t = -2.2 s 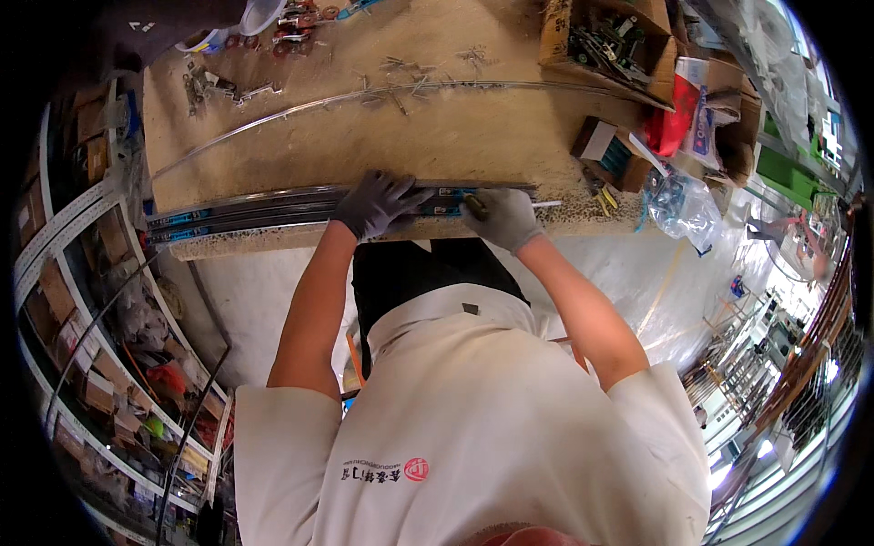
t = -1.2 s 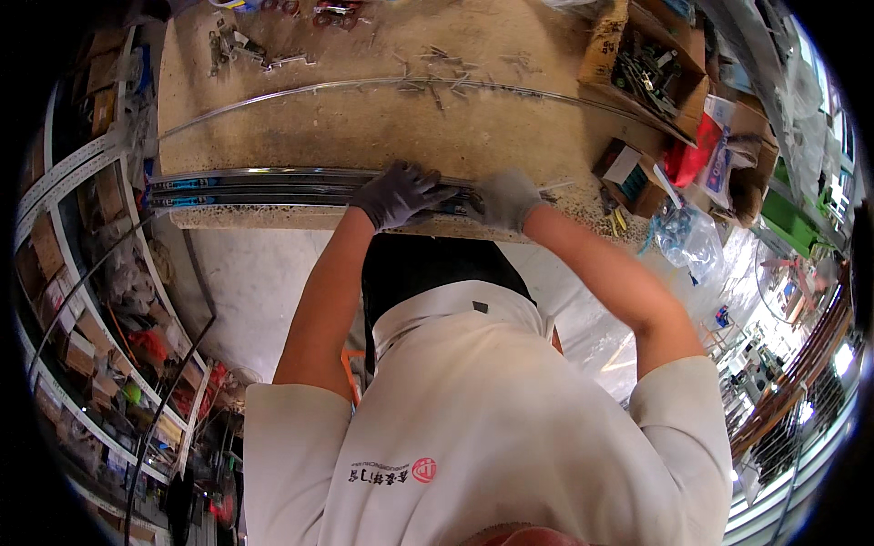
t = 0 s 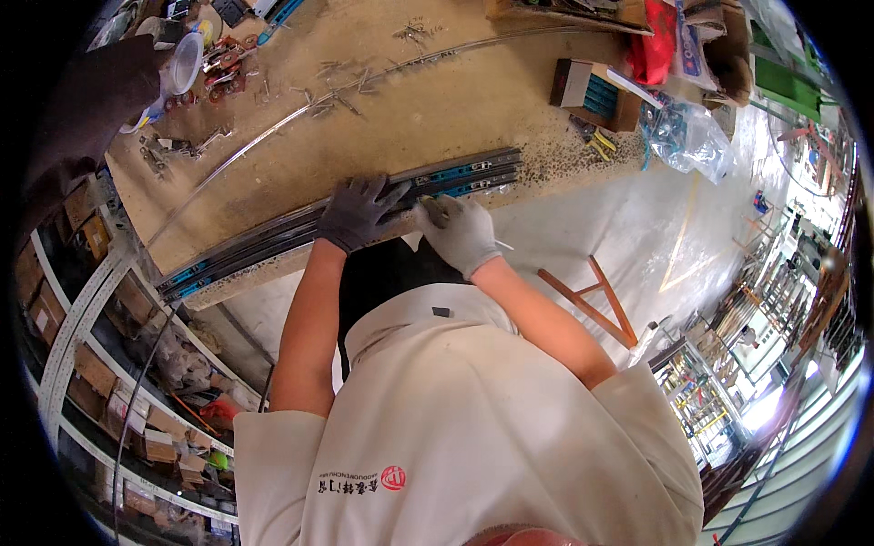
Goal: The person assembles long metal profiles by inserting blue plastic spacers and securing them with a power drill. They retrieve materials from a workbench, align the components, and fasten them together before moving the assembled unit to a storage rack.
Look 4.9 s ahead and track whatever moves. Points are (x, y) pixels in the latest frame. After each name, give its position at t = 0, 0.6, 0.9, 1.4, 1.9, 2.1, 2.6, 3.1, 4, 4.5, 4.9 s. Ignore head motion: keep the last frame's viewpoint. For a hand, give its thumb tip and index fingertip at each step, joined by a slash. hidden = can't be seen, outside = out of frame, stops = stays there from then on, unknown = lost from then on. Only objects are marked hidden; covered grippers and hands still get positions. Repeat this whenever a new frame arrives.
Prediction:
yellow and black T-handle hex key: (462, 222) (511, 198) (514, 186) (506, 192) (503, 210) (495, 217) (470, 200) (459, 202) (437, 213) (460, 223) (470, 209)
left hand: (393, 216)/(406, 185) (392, 214)/(392, 171) (386, 214)/(392, 172) (385, 215)/(393, 173) (390, 216)/(392, 170) (390, 214)/(394, 171) (386, 202)/(399, 170) (397, 205)/(402, 169) (393, 208)/(394, 165) (362, 225)/(349, 184) (306, 264)/(280, 241)
right hand: (426, 207)/(441, 213) (473, 202)/(491, 201) (479, 203)/(494, 199) (476, 202)/(492, 199) (466, 193)/(478, 196) (453, 211)/(468, 209) (430, 215)/(453, 206) (428, 209)/(450, 208) (421, 190)/(433, 201) (440, 221)/(453, 218) (448, 210)/(454, 201)

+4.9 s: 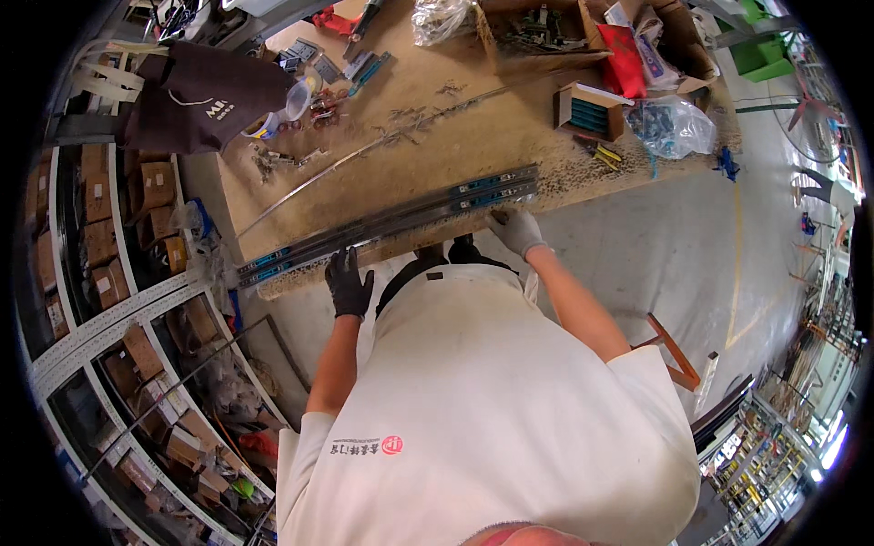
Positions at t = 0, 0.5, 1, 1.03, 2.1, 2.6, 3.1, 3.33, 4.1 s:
yellow and black T-handle hex key: (507, 221) (486, 212) hidden hidden (486, 223) (486, 220) (488, 213) (487, 212) (537, 205)
left hand: (371, 272)/(352, 245) (386, 243)/(365, 212) (408, 234)/(403, 198) (408, 236)/(404, 199) (395, 245)/(392, 208) (395, 243)/(389, 207) stops
right hand: (487, 220)/(494, 219) (466, 210)/(481, 211) (481, 202)/(493, 205) (482, 202)/(494, 205) (466, 222)/(476, 223) (466, 221)/(481, 222) (469, 220)/(487, 216) (467, 222)/(485, 216) (514, 200)/(520, 209)

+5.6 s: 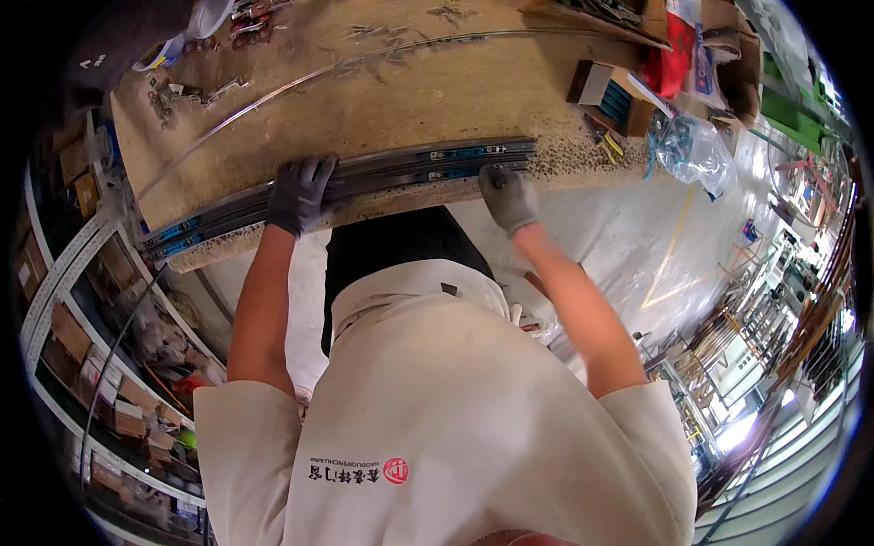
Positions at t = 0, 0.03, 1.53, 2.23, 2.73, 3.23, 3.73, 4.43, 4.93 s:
yellow and black T-handle hex key: (501, 183) (502, 183) (492, 237) hidden hidden hidden hidden (230, 237) (251, 248)
blue plastic insert strip: (455, 173) (455, 173) (446, 204) (174, 261) (168, 250) (170, 244) (183, 240) (180, 246) (168, 228)
blue plastic insert strip: (179, 246) (179, 246) (179, 246) (179, 246) (179, 246) (179, 246) (179, 246) (203, 239) (190, 225)
left hand: (337, 204)/(330, 156) (337, 204)/(331, 156) (431, 212)/(425, 193) (196, 239)/(173, 246) (188, 233)/(173, 236) (187, 232)/(184, 229) (199, 233)/(194, 222) (197, 232)/(192, 227) (183, 200)/(182, 195)
right hand: (482, 173)/(490, 180) (483, 175)/(494, 182) (452, 229)/(467, 217) (486, 220)/(494, 221) (378, 229)/(391, 223) (228, 248)/(229, 226) (244, 237)/(246, 219) (228, 245)/(239, 222) (250, 251)/(248, 225)

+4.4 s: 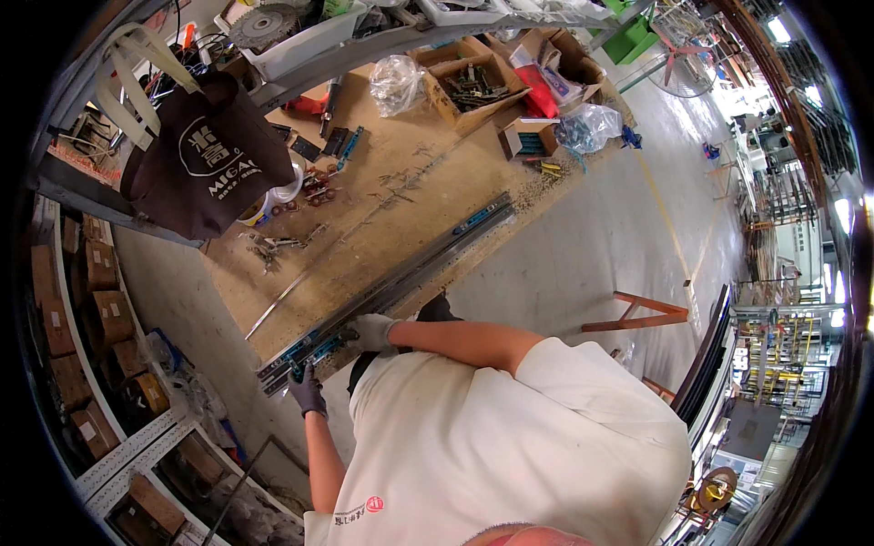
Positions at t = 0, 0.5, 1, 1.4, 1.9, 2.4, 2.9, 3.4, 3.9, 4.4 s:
yellow and black T-handle hex key: (352, 333) (380, 315) (461, 282) (444, 253) (426, 223) (411, 197) (440, 175) stops
blue plastic insert strip: (298, 371) (293, 339) (335, 256) (345, 241) stops
blue plastic insert strip: (325, 348) (320, 321) (345, 222) (333, 216) stops
left hand: (308, 364)/(301, 365) (298, 325)/(295, 324) (326, 242)/(333, 242) (314, 278)/(318, 278) (364, 390)/(359, 390) (385, 331)/(370, 330) (436, 304)/(425, 303) (430, 268)/(420, 269) (429, 264)/(428, 270) (504, 259)/(498, 263)
right hand: (348, 348)/(350, 335) (375, 331)/(365, 317) (451, 287)/(448, 276) (433, 210)/(421, 204) (365, 216)/(346, 209) (416, 200)/(410, 190) (508, 208)/(504, 197) (534, 228)/(532, 223) (606, 116)/(604, 114) (555, 110)/(550, 109)

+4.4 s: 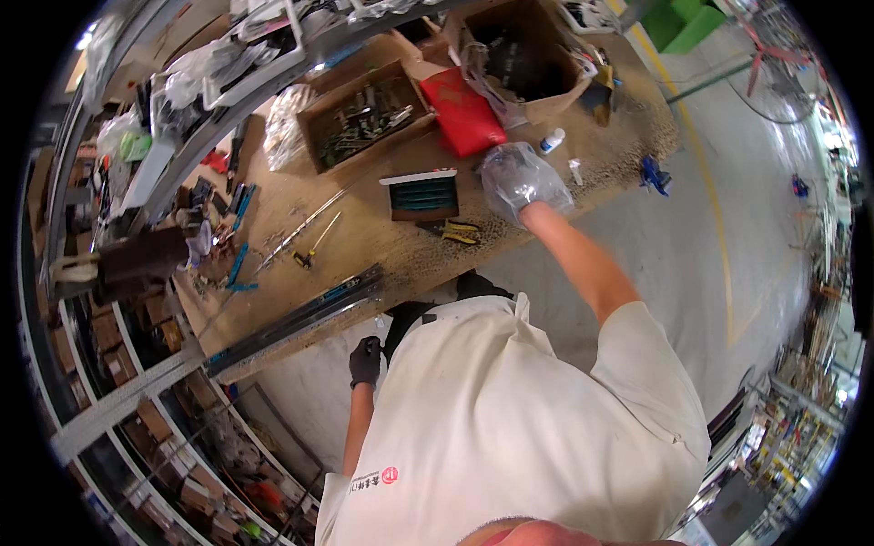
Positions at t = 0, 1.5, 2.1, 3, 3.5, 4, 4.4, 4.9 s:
metal roller with blue wheels: hidden (572, 179) (567, 159) (371, 291) (342, 324) (354, 312) stops
metal roller with blue wheels: hidden (581, 160) (584, 159) (389, 266) (395, 284) (361, 300) (365, 316) (368, 319)
left hand: (376, 336)/(376, 335) (359, 336)/(359, 334) (361, 338)/(361, 337) (376, 299)/(375, 284) (344, 324)/(345, 316) (373, 309)/(364, 300) (366, 322)/(364, 310) (361, 313)/(366, 310)
right hand: (501, 170)/(503, 165) (584, 170)/(583, 164) (586, 168)/(579, 155) (400, 270)/(390, 269) (400, 281)/(398, 279) (372, 299)/(369, 294) (374, 316)/(359, 301) (371, 320)/(370, 308)

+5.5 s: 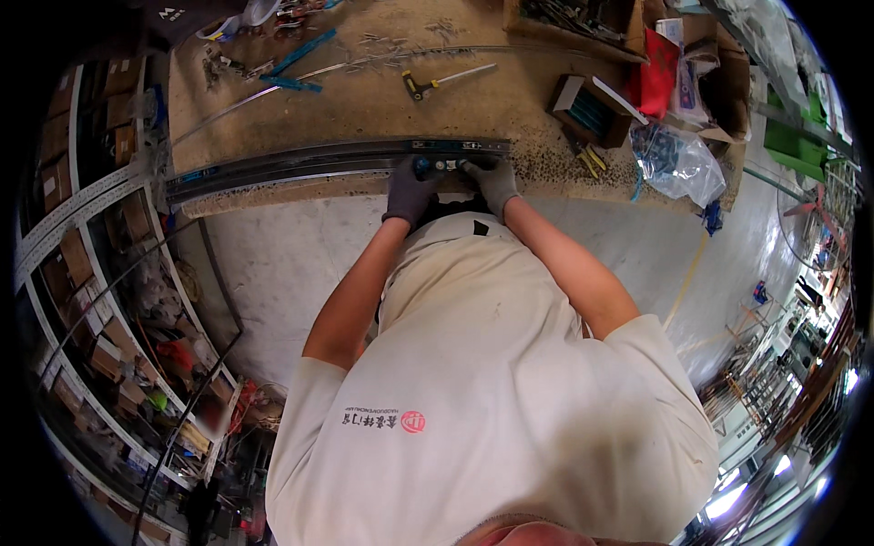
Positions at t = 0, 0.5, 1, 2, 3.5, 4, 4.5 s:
metal roller with blue wheels: hidden hidden hidden (504, 177) (523, 177) (492, 185) (443, 200)
left hand: (438, 174)/(426, 160) (448, 175)/(454, 153) (444, 173)/(449, 155) (433, 173)/(442, 155) (436, 171)/(443, 155) (445, 171)/(445, 154) (434, 222)/(411, 193)
right hand: (464, 164)/(465, 160) (463, 167)/(467, 161) (462, 169)/(467, 162) (506, 177)/(502, 169) (524, 174)/(519, 168) (528, 172)/(524, 166) (461, 197)/(450, 180)

